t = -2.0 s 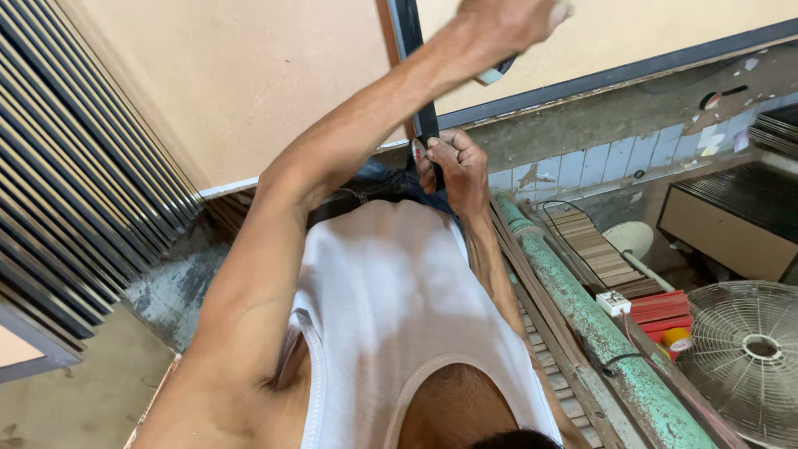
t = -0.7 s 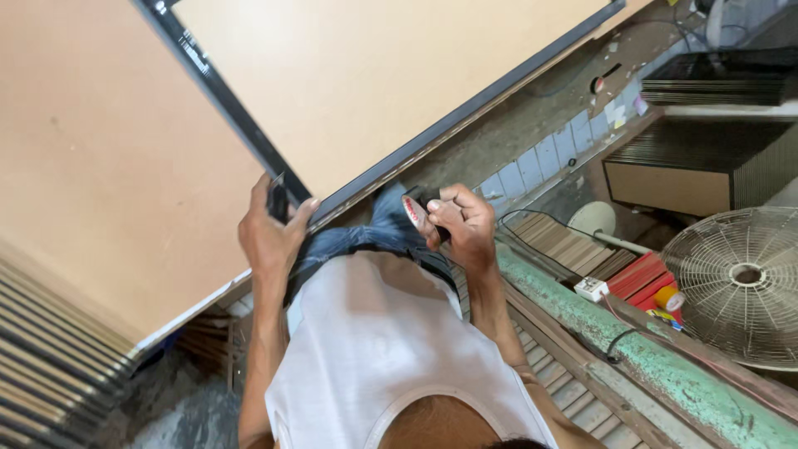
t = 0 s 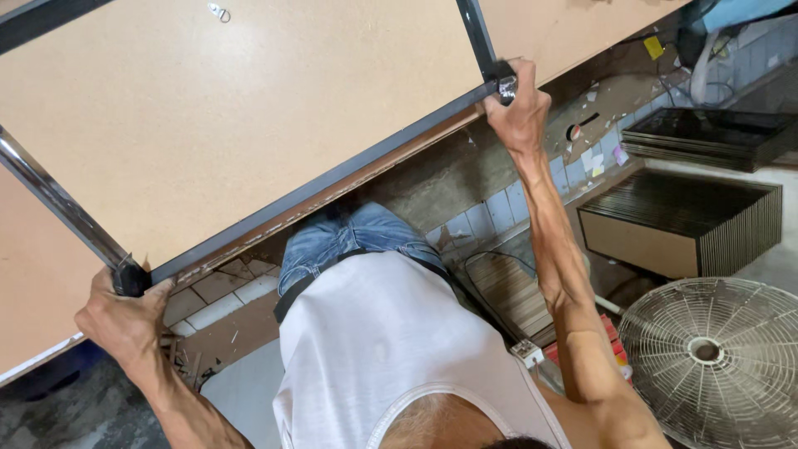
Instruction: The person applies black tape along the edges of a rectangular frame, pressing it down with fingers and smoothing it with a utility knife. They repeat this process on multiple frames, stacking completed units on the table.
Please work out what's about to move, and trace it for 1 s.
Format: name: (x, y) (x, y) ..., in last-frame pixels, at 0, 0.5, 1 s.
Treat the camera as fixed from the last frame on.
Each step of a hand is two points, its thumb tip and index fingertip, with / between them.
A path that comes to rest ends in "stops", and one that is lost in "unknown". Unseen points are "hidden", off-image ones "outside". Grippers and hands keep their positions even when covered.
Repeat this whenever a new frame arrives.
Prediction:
black-edged rectangular picture frame: (249, 106) (232, 102) (246, 89)
black and grey utility knife: (130, 277) (128, 284) (317, 64)
nearly empty black tape roll: (503, 84) (517, 78) (517, 24)
left hand: (169, 280)/(125, 270) (172, 279)/(108, 279) (253, 29)/(231, 32)
right hand: (484, 87)/(508, 64) (496, 95)/(520, 60) (507, 48)/(510, 14)

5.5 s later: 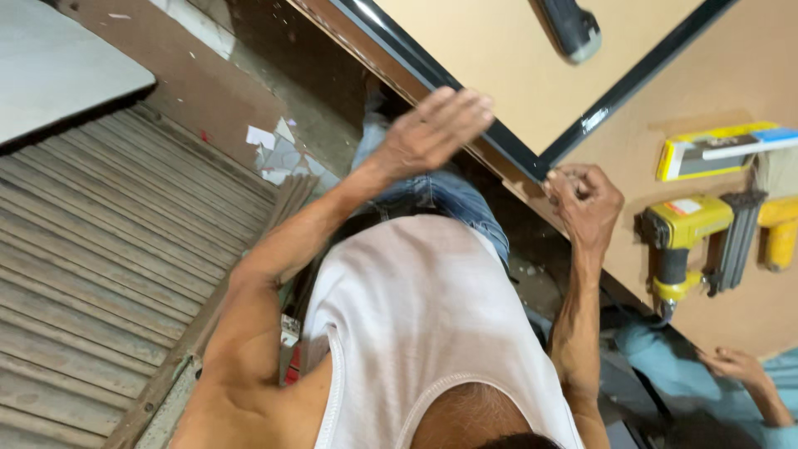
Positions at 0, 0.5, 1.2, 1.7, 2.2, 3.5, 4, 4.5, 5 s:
black-edged rectangular picture frame: (524, 50) (524, 50) (524, 50) (524, 50) (524, 50) outside outside outside hidden
black and grey utility knife: (567, 22) (567, 22) (602, 202) (565, 236) (561, 232) hidden hidden hidden hidden
nearly empty black tape roll: (567, 187) (559, 182) (530, 178) (521, 173) (532, 182) (580, 145) (574, 188) (621, 177) outside
right hand: (557, 173)/(561, 174) (549, 170)/(550, 164) (528, 165)/(519, 172) (525, 162)/(517, 166) (536, 173)/(537, 178) (547, 131)/(589, 145) (554, 165)/(579, 177) (590, 141)/(629, 165) outside

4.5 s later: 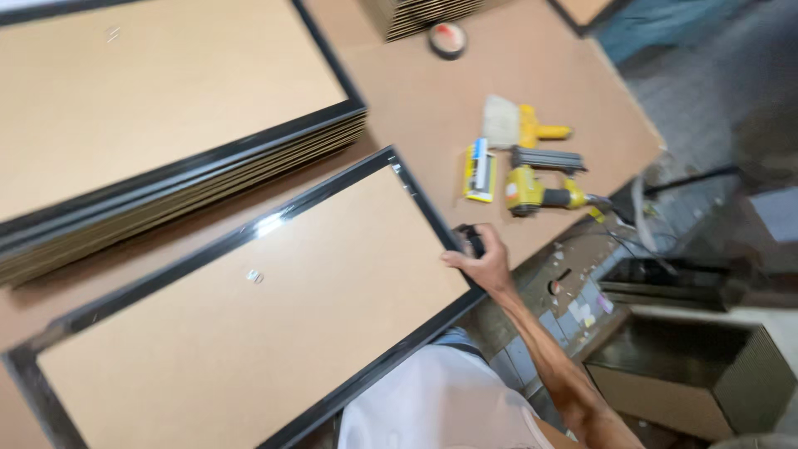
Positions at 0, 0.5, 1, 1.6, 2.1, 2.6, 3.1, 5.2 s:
black-edged rectangular picture frame: (256, 324) (128, 143) (140, 149) (118, 151) (154, 156) (203, 149) stops
black and grey utility knife: hidden hidden hidden outside (68, 302) (224, 330) (329, 327) (329, 327)
nearly empty black tape roll: (470, 241) (383, 69) (355, 86) (377, 96) (367, 92) (421, 150) (384, 246) (315, 211)
right hand: (442, 254)/(464, 233) (358, 80)/(379, 72) (340, 121)/(350, 76) (363, 122)/(374, 91) (358, 118)/(362, 84) (407, 153)/(411, 136) (386, 260)/(373, 245) (313, 209)/(313, 199)

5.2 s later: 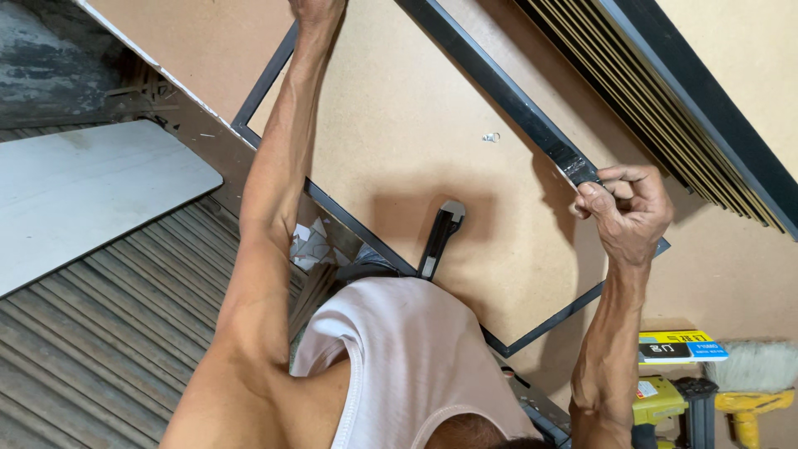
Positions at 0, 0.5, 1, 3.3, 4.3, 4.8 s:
black and grey utility knife: (440, 239) (440, 239) (440, 239) (440, 239) (432, 86) (433, 92)
nearly empty black tape roll: (586, 183) (583, 182) (587, 185) (579, 173) (573, 175) (633, 214)
right hand: (590, 181)/(605, 176) (586, 184)/(602, 178) (584, 178)/(601, 173) (581, 167)/(598, 161) (566, 174)/(584, 165) (644, 221)/(667, 215)

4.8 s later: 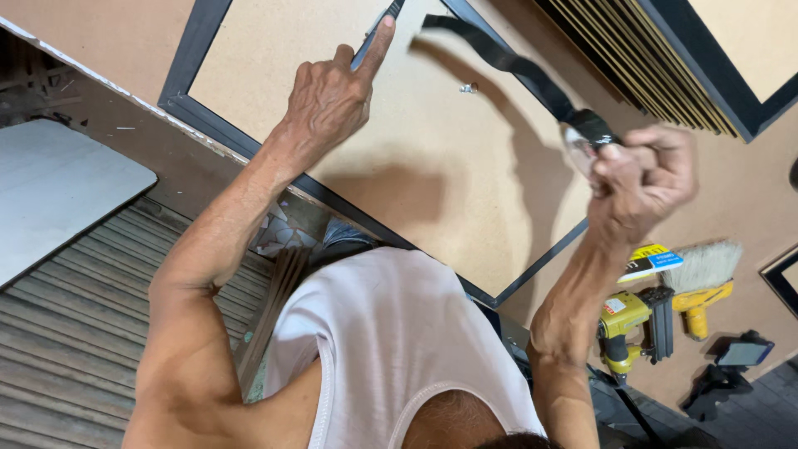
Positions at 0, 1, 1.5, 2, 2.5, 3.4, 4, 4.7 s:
black and grey utility knife: (374, 37) (268, 33) (304, 82) (436, 164) (425, 182) stops
black tape roll with red and white core: hidden hidden hidden hidden (695, 337) (695, 434) outside (777, 437)
left hand: (360, 76)/(386, 22) (248, 55)/(223, 12) (293, 101)/(274, 64) (430, 170)/(428, 139) (680, 360)/(750, 335) (691, 444)/(719, 434) (713, 448)/(729, 439) (721, 432)/(756, 428)

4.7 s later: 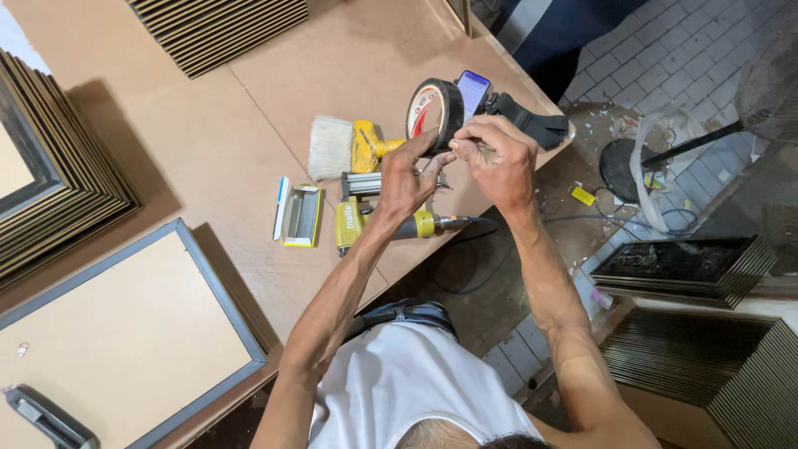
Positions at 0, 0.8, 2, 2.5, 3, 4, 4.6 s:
black tape roll with red and white core: (434, 116) (441, 64) (415, 54) (396, 65) (369, 73) (340, 86) (340, 86)
left hand: (451, 157)/(441, 128) (341, 172)/(337, 164) (310, 240)/(310, 236) (319, 249)/(319, 245) (325, 240)/(325, 234) (296, 279)/(297, 273) (305, 276)/(304, 270)
right hand: (456, 141)/(464, 126) (468, 59)/(452, 30) (429, 48)/(431, 20) (410, 69)/(414, 26) (378, 104)/(395, 45) (385, 106)/(387, 89) (313, 150)/(309, 137)

